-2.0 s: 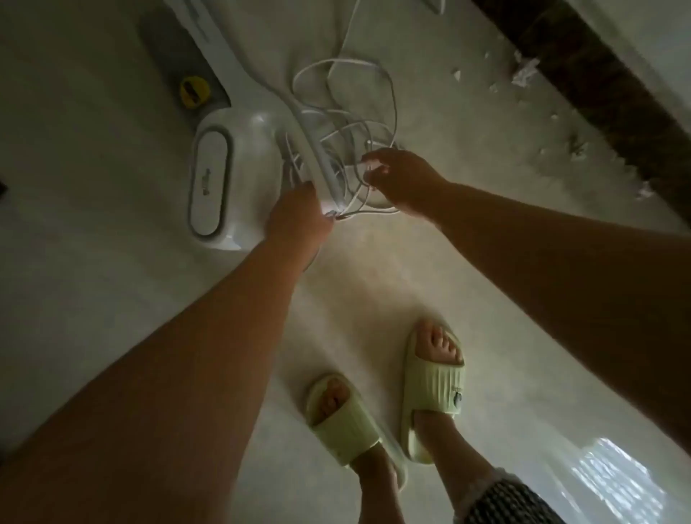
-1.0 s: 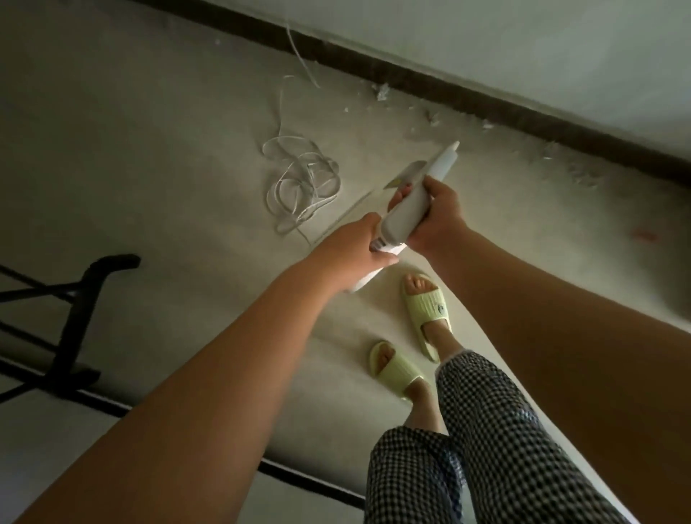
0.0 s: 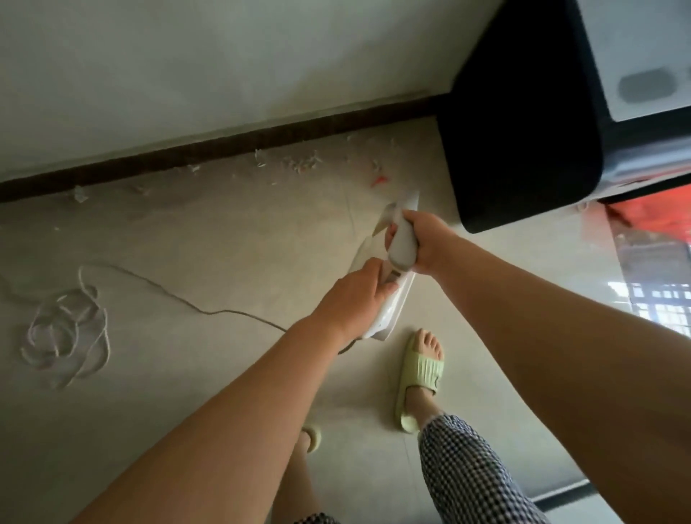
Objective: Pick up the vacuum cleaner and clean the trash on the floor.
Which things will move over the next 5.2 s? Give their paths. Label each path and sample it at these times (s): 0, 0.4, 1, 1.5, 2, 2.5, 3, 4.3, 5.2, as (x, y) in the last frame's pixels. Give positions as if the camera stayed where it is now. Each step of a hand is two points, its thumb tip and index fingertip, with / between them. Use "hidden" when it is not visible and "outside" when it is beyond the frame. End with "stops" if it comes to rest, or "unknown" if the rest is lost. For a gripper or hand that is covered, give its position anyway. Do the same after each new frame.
white corded handheld vacuum cleaner: (389, 261) (445, 222) (456, 197) (446, 195) (442, 178) (443, 218) (428, 259) (406, 223) (423, 166)
small red scrap: (379, 180) (379, 180) (379, 180) (379, 180) (379, 180) (379, 180) (379, 180) (379, 180) (407, 126)
left hand: (393, 278)/(384, 278) (453, 221)/(443, 228) (457, 191)/(448, 201) (462, 215)/(440, 196) (455, 195)/(434, 188) (459, 240)/(436, 227) (432, 294)/(416, 276) (422, 253)/(403, 240) (436, 194)/(419, 181)
right hand: (395, 216)/(390, 220) (442, 182)/(435, 182) (446, 159)/(445, 162) (436, 162)/(436, 165) (430, 145)/(429, 150) (431, 187)/(431, 190) (419, 227)/(423, 233) (404, 193)/(400, 200) (420, 135)/(416, 151)

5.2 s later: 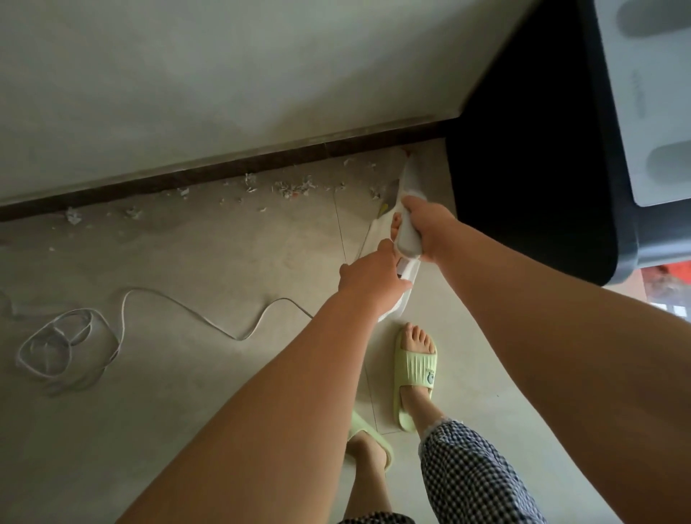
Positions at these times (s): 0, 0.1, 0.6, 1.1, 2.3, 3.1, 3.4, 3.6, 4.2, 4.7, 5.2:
white corded handheld vacuum cleaner: (397, 236) (401, 233) (397, 243) (431, 234) (349, 301) (361, 285) (364, 270) (366, 255) (369, 238) (359, 233) (362, 231)
left hand: (408, 274)/(391, 254) (414, 271)/(395, 250) (412, 284)/(394, 264) (444, 273)/(426, 251) (358, 350)/(340, 331) (377, 324)/(355, 314) (379, 308)/(359, 298) (382, 291)/(362, 283) (387, 277)/(364, 267) (378, 273)/(358, 263) (380, 269)/(360, 261)
right hand: (396, 199)/(393, 215) (402, 194)/(397, 210) (394, 209)/(392, 222) (430, 197)/(424, 213) (347, 266)/(343, 274) (354, 246)/(356, 259) (358, 232)/(359, 246) (359, 215)/(361, 228) (361, 202)/(363, 216) (354, 196)/(358, 212) (360, 193)/(359, 210)

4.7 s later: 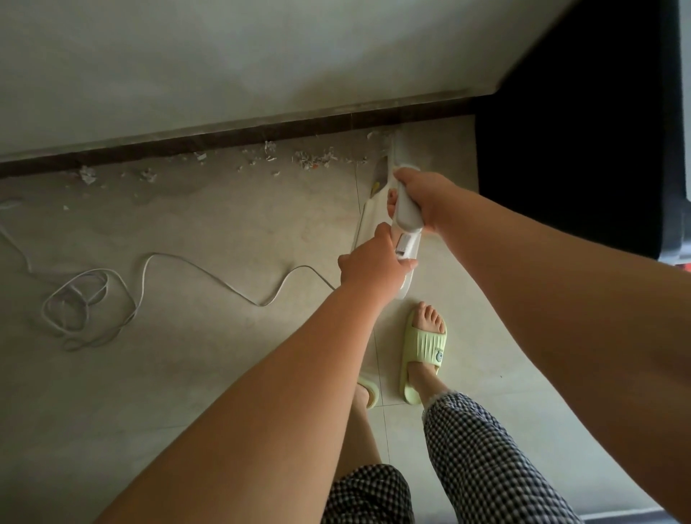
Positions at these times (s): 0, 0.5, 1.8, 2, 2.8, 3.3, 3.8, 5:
white corded handheld vacuum cleaner: (395, 211) (399, 209) (383, 241) (371, 261) (384, 222) (372, 236) (360, 255) (344, 268)
left hand: (412, 253)/(392, 242) (415, 250)/(395, 240) (396, 284)/(377, 272) (389, 307)/(369, 291) (402, 264)/(382, 246) (392, 279)/(373, 264) (378, 300)/(358, 284) (364, 312)/(347, 296)
right hand: (392, 172)/(395, 189) (399, 169)/(396, 187) (382, 204)/(381, 220) (369, 226)/(368, 239) (379, 183)/(380, 200) (368, 200)/(368, 215) (355, 219)/(355, 232) (339, 233)/(340, 246)

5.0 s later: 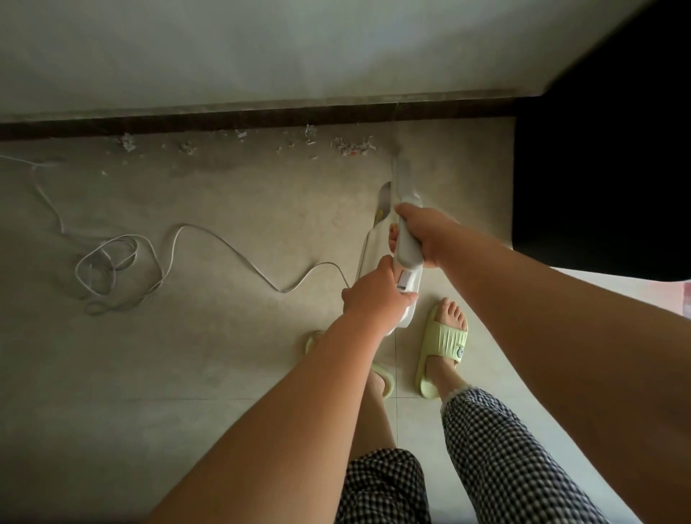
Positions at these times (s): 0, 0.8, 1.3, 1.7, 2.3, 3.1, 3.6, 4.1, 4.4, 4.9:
white corded handheld vacuum cleaner: (395, 244) (390, 210) (378, 256) (378, 226) (372, 245) (370, 245) (438, 198) (406, 201) (407, 210) (415, 240)
left hand: (413, 288)/(395, 272) (410, 249)/(392, 233) (398, 298)/(379, 281) (400, 263)/(381, 244) (394, 284)/(376, 269) (389, 286)/(372, 270) (444, 236)/(430, 223) (425, 240)/(406, 229) (416, 253)/(400, 242) (427, 283)/(411, 267)
right hand: (392, 210)/(392, 223) (388, 176)/(387, 186) (371, 223)/(370, 234) (371, 189)/(373, 203) (364, 212)/(365, 223) (366, 209)/(365, 220) (444, 165)/(440, 183) (404, 166)/(401, 179) (409, 176)/(409, 189) (420, 205)/(416, 218)

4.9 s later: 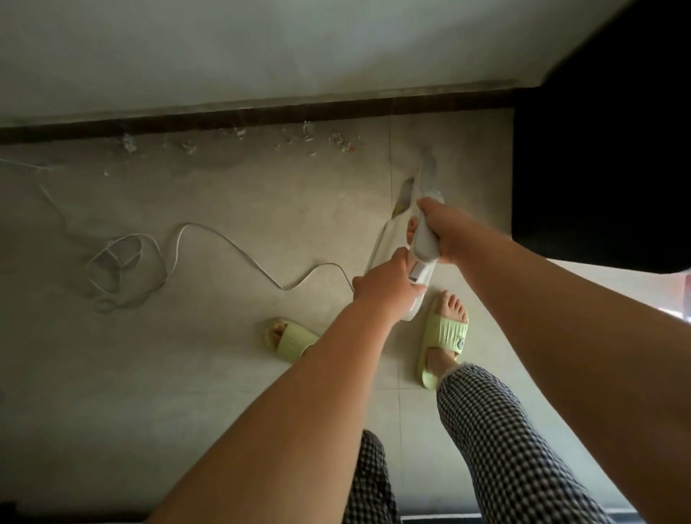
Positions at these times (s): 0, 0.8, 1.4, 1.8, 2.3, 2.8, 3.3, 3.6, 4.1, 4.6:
white corded handheld vacuum cleaner: (410, 238) (293, 241) (285, 240) (239, 278) (271, 265) (297, 225) (309, 203) (302, 218) (299, 223) (297, 207)
left hand: (422, 280)/(407, 265) (294, 285)/(286, 269) (286, 282)/(278, 266) (245, 322)/(239, 300) (274, 307)/(268, 286) (307, 267)/(297, 251) (323, 241)/(312, 225) (314, 260)/(303, 244) (310, 259)/(301, 244) (310, 238)/(299, 227)
right hand: (415, 203)/(412, 217) (296, 210)/(294, 221) (290, 209)/(286, 218) (240, 245)/(237, 255) (275, 232)/(270, 242) (296, 194)/(295, 204) (306, 169)/(306, 182) (298, 186)/(301, 197) (285, 197)/(291, 201) (283, 181)/(285, 184)

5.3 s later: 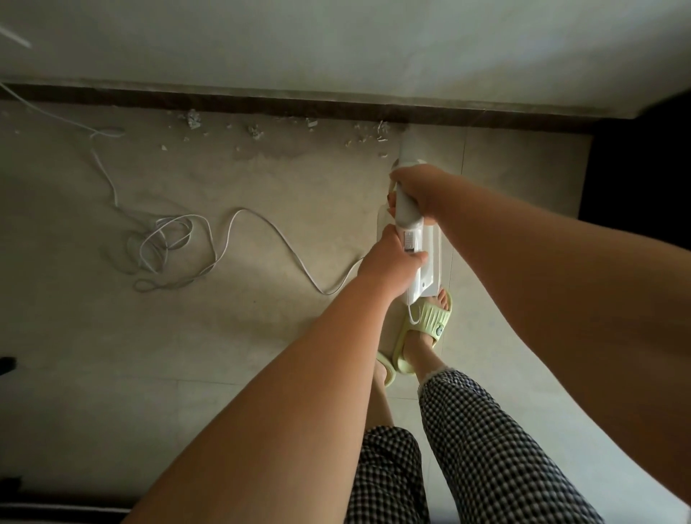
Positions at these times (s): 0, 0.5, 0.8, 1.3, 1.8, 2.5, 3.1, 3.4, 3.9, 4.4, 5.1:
white corded handheld vacuum cleaner: (407, 216) (401, 219) (395, 227) (387, 225) (375, 220) (372, 245) (378, 261) (348, 259) (365, 276) (353, 235) (345, 226)
left hand: (423, 249)/(405, 236) (418, 254)/(399, 240) (412, 260)/(394, 248) (403, 255)/(385, 242) (391, 253)/(374, 237) (387, 283)/(368, 266) (387, 302)/(372, 285) (359, 299)/(343, 281) (366, 318)/(356, 296) (360, 273)/(347, 255) (358, 264)/(342, 247)
right hand: (389, 184)/(390, 191) (384, 191)/(384, 195) (377, 196)/(379, 201) (369, 192)/(372, 196) (356, 191)/(358, 195) (361, 211)/(363, 218) (373, 227)/(373, 231) (342, 225)/(341, 230) (360, 242)/(360, 250) (347, 200)/(346, 203) (335, 193)/(336, 201)

